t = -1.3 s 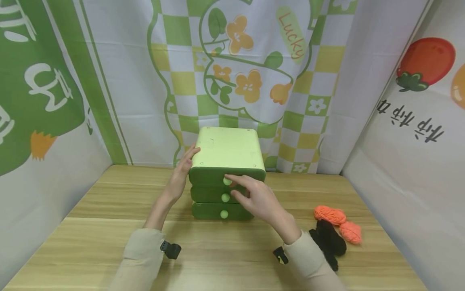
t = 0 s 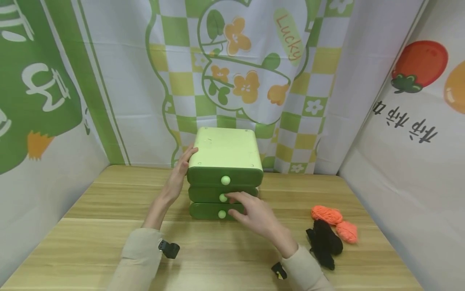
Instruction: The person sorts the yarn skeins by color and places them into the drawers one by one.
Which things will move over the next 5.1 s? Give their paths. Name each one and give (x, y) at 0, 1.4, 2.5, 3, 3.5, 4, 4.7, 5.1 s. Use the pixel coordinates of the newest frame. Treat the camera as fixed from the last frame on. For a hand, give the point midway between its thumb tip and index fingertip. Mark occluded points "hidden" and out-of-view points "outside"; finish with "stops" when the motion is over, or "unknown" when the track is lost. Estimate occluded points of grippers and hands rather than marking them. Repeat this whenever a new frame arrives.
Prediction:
green middle drawer with round knob: (223, 195) (222, 196) (223, 202) (223, 209) (222, 212) stops
right hand: (221, 202) (217, 202) (218, 210) (218, 222) (217, 228) (217, 229) (218, 232) (225, 235)

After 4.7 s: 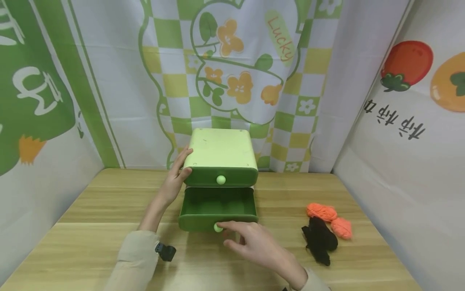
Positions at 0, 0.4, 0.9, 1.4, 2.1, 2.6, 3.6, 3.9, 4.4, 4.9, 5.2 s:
right hand: (214, 232) (221, 234) (234, 236) (251, 229) (275, 222) (287, 225) (294, 226) (295, 227) (296, 231) (297, 239) (295, 240)

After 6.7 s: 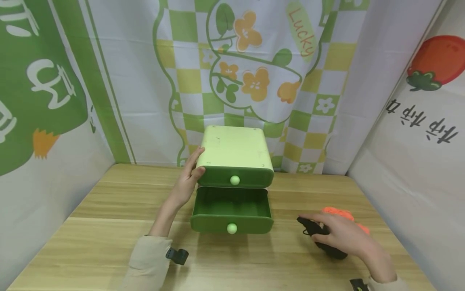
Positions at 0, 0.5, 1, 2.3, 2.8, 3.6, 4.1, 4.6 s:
thin black yarn skein: (315, 230) (305, 217) (294, 207) (243, 199) (228, 200) (221, 216) stops
right hand: (297, 225) (287, 212) (276, 204) (225, 199) (214, 200) (210, 200) (225, 197) (245, 194)

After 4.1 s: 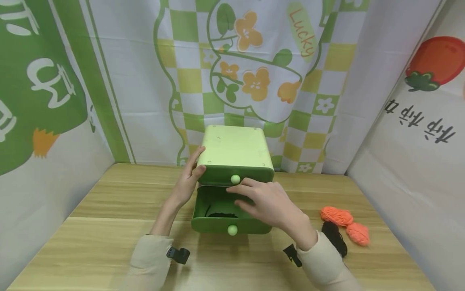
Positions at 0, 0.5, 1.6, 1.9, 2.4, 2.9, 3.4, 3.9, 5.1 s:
right hand: (226, 196) (246, 194) (281, 204) (293, 211) (307, 223) (311, 229) (318, 235) (319, 240) (322, 240)

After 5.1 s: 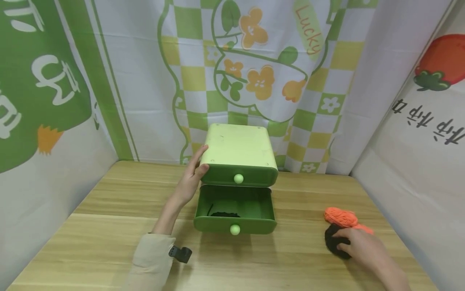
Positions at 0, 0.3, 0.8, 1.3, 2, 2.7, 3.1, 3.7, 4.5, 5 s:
thick black yarn skein: (338, 241) (338, 241) (336, 235) (329, 226) (314, 215) (293, 205) (277, 201) (265, 201) (262, 202) (256, 205)
right hand: (325, 241) (325, 239) (323, 235) (317, 226) (303, 215) (284, 207) (269, 203) (257, 202) stops

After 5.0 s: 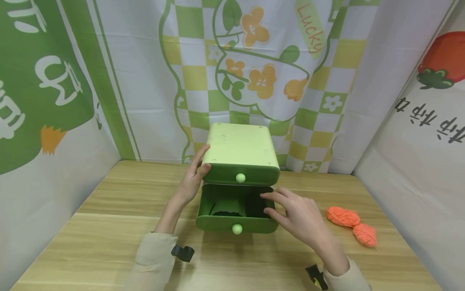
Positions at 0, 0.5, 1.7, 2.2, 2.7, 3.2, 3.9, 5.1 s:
green middle drawer with round knob: (237, 215) (237, 215) (237, 215) (237, 212) (239, 205) (238, 197) stops
left hand: (204, 152) (204, 152) (204, 152) (204, 153) (204, 153) (204, 152) (211, 165) (208, 166)
right hand: (255, 202) (247, 211) (229, 242) (230, 237) (231, 226) (235, 214) (237, 212) (229, 220)

